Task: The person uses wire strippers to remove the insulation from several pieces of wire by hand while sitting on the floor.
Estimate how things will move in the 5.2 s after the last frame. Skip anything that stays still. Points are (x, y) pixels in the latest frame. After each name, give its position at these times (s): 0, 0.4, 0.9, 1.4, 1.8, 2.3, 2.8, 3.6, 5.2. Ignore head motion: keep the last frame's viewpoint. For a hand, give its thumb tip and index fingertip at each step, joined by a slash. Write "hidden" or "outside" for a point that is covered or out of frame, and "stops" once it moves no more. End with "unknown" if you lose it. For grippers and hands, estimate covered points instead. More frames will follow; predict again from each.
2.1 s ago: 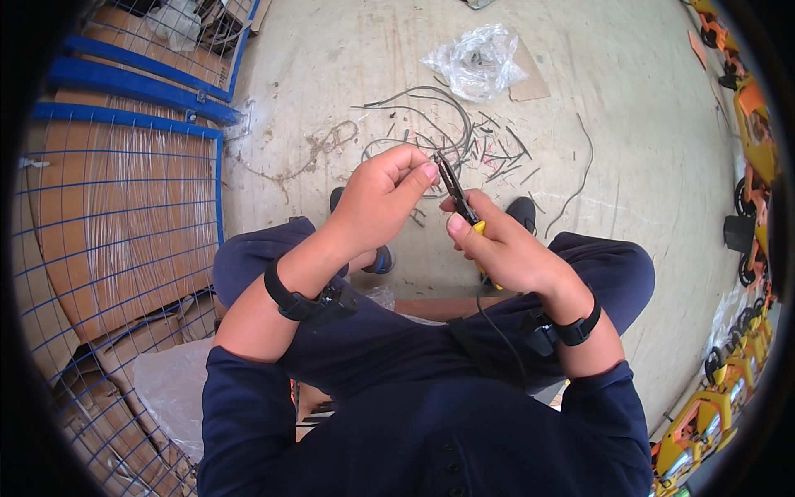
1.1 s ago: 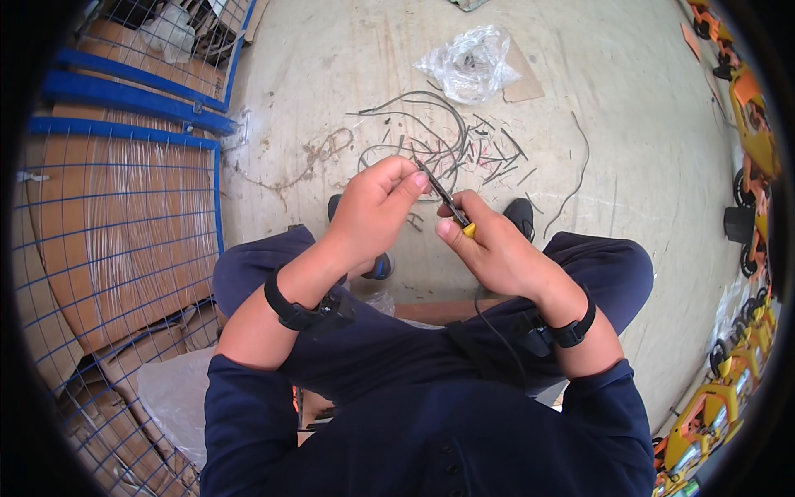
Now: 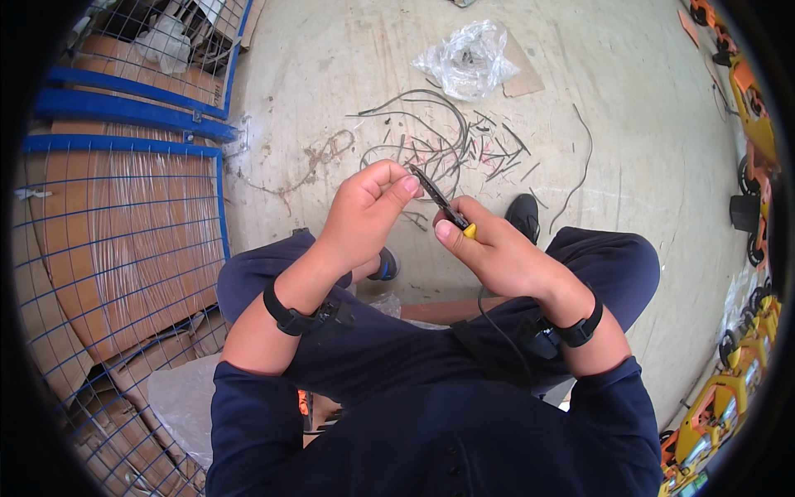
yellow-handled wire strippers: (455, 217) (450, 213) (454, 224) (450, 225) (450, 225) (452, 223) (536, 149) (447, 231) (547, 133)
thin red wire: (412, 173) (404, 173) (409, 174) (411, 184) (412, 182) (409, 181) (384, 173) (405, 186) (384, 198)
left hand: (415, 176)/(419, 189) (398, 177)/(401, 195) (400, 179)/(407, 190) (403, 188)/(407, 197) (402, 186)/(406, 195) (402, 184)/(407, 188) (369, 175)/(376, 187) (398, 194)/(397, 197) (374, 192)/(379, 204)
right hand: (436, 231)/(444, 228) (435, 220)/(451, 210) (445, 218)/(424, 233) (441, 220)/(422, 235) (439, 225)/(423, 239) (440, 219)/(425, 242) (529, 140)/(511, 153) (438, 239)/(421, 242) (520, 140)/(527, 152)

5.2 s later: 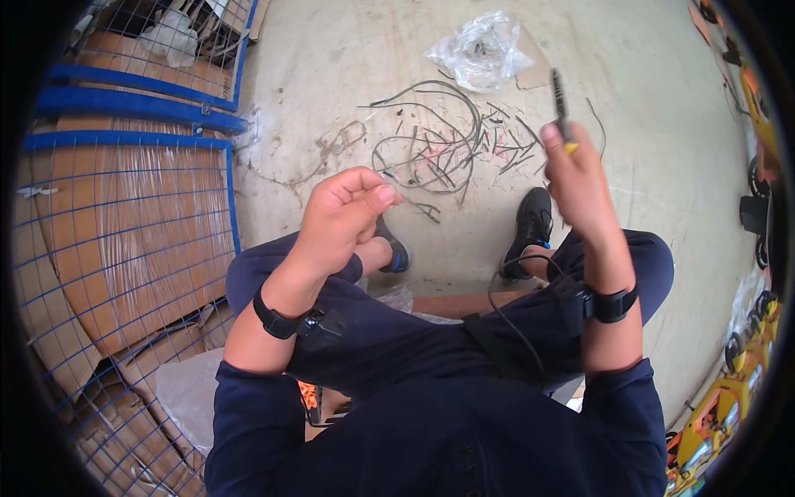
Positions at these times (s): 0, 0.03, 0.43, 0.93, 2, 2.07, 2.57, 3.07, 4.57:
yellow-handled wire strippers: (564, 127) (574, 121) (500, 194) (469, 214) (469, 211) (469, 211) (469, 212) (468, 210) (596, 126)
thin red wire: (399, 190) (393, 186) (393, 169) (423, 184) (424, 184) (424, 184) (424, 182) hidden (297, 126)
left hand: (388, 184)/(394, 196) (385, 183)/(391, 194) (385, 170)/(390, 177) (409, 192)/(413, 193) stops
right hand: (537, 133)/(543, 146) (547, 127)/(550, 141) (499, 184)/(475, 191) (460, 222)/(444, 212) (457, 224)/(448, 223) (458, 224)/(447, 223) (458, 222)/(449, 220) (456, 221)/(451, 222) (578, 112)/(568, 116)

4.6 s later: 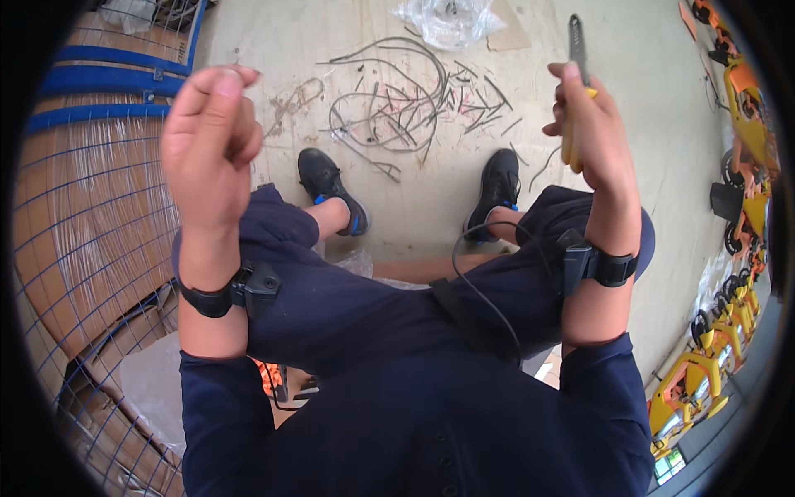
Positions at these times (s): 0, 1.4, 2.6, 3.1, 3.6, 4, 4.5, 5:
yellow-handled wire strippers: (579, 84) hidden (414, 120) (458, 103) (436, 79) (443, 80) (458, 58) (448, 63)
thin red wire: hidden hidden hidden (429, 107) (414, 84) (412, 83) (421, 87) (413, 94)
left hand: (222, 79)/(247, 72) (449, 57)/(501, 100) (390, 142)/(390, 137) (426, 112)/(422, 111) (402, 97)/(396, 103) (404, 93)/(400, 99) (412, 103)/(409, 108) (407, 108)/(412, 106)

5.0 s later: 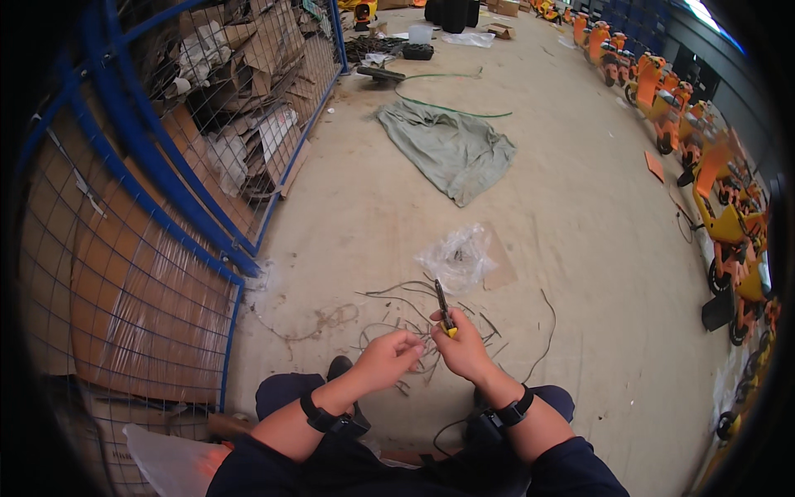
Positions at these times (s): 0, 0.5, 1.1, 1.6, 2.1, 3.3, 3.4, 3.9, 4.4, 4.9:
yellow-handled wire strippers: (447, 318) (453, 318) (484, 302) (466, 339) (443, 354) (441, 354) (440, 354) (430, 355) (430, 363) (487, 307)
thin red wire: (425, 338) (423, 338) (408, 337) (404, 316) (417, 325) (412, 325) (411, 325) (406, 333) (400, 341) (417, 321)
left hand: (421, 347)/(424, 345) (410, 347)/(413, 346) (398, 343)/(398, 345) (391, 322)/(396, 325) (401, 334)/(406, 336) (399, 331)/(404, 333) (398, 331)/(403, 333) (407, 343)/(408, 344) (397, 343)/(403, 352) (388, 340)/(390, 352)
right hand: (432, 328)/(435, 319) (438, 330)/(440, 321) (467, 309)/(467, 297) (454, 336)/(445, 332) (432, 354)/(421, 355) (429, 354)/(419, 354) (429, 354)/(419, 355) (428, 364)/(434, 347) (421, 374)/(422, 373) (474, 315)/(478, 315)

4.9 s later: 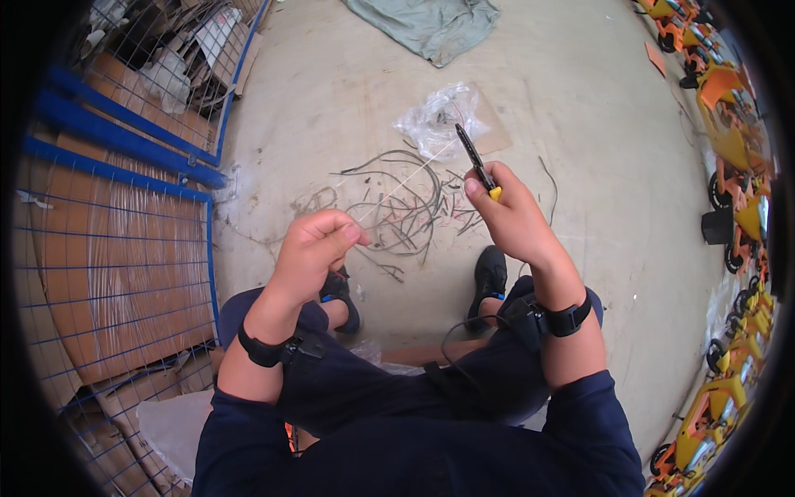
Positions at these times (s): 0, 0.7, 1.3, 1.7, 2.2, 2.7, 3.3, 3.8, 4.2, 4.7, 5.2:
yellow-handled wire strippers: (482, 171) (503, 176) (427, 238) (425, 251) (425, 250) (424, 249) (421, 247) (516, 155) (583, 157) (540, 173) (543, 207)
thin red wire: (391, 195) (378, 214) (391, 212) (387, 216) (388, 215) (387, 215) (378, 216) (373, 226) (349, 200) (231, 175) (208, 165)
left hand: (355, 225)/(361, 241) (366, 224)/(381, 228) (394, 225)/(391, 221) (385, 222)/(389, 228) (379, 222)/(383, 225) (378, 224)/(383, 224) (378, 222)/(381, 230) (355, 225)/(361, 237) (326, 202)/(338, 207) (222, 181)/(236, 180) (202, 176)/(211, 176)
right hand: (466, 182)/(471, 182) (487, 163)/(478, 172) (417, 253)/(423, 233) (409, 266)/(408, 256) (410, 257)/(402, 257) (411, 257)/(404, 259) (413, 263)/(421, 240) (489, 166)/(496, 170) (598, 134)/(578, 138) (538, 162)/(523, 158) (533, 206)/(516, 197)

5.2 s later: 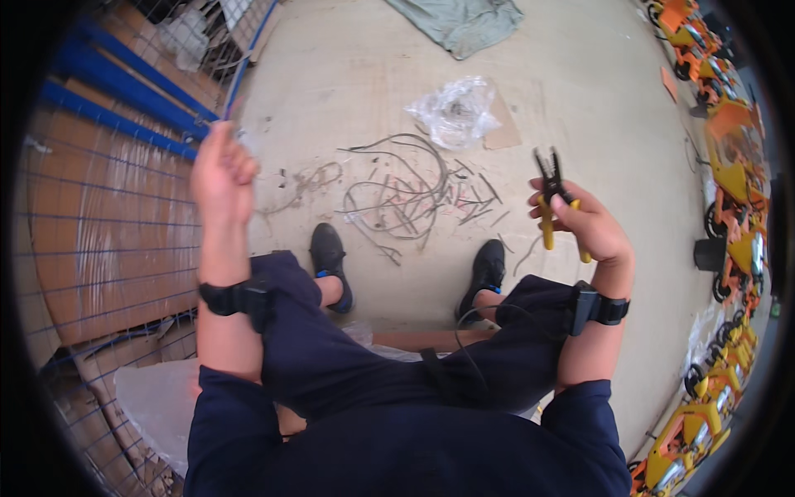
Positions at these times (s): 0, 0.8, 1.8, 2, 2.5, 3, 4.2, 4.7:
yellow-handled wire strippers: (558, 201) (438, 226) (436, 220) (436, 220) (432, 220) (432, 233) (430, 236) (433, 227)
thin red wire: (227, 117) (405, 183) (405, 182) (405, 182) (398, 185) (400, 198) (398, 209) (401, 196)
left hand: (219, 128)/(228, 129) (396, 184)/(398, 188) (404, 189)/(406, 195) (402, 187)/(405, 195) (400, 194)/(400, 202) (386, 201)/(392, 213) (390, 219)/(396, 233) (391, 213)/(397, 227)
right hand: (550, 199)/(532, 189) (429, 233)/(412, 225) (424, 233)/(419, 223) (424, 234)/(418, 224) (422, 234)/(428, 212) (420, 251)/(413, 252) (421, 255)/(422, 248) (419, 253)/(418, 258)

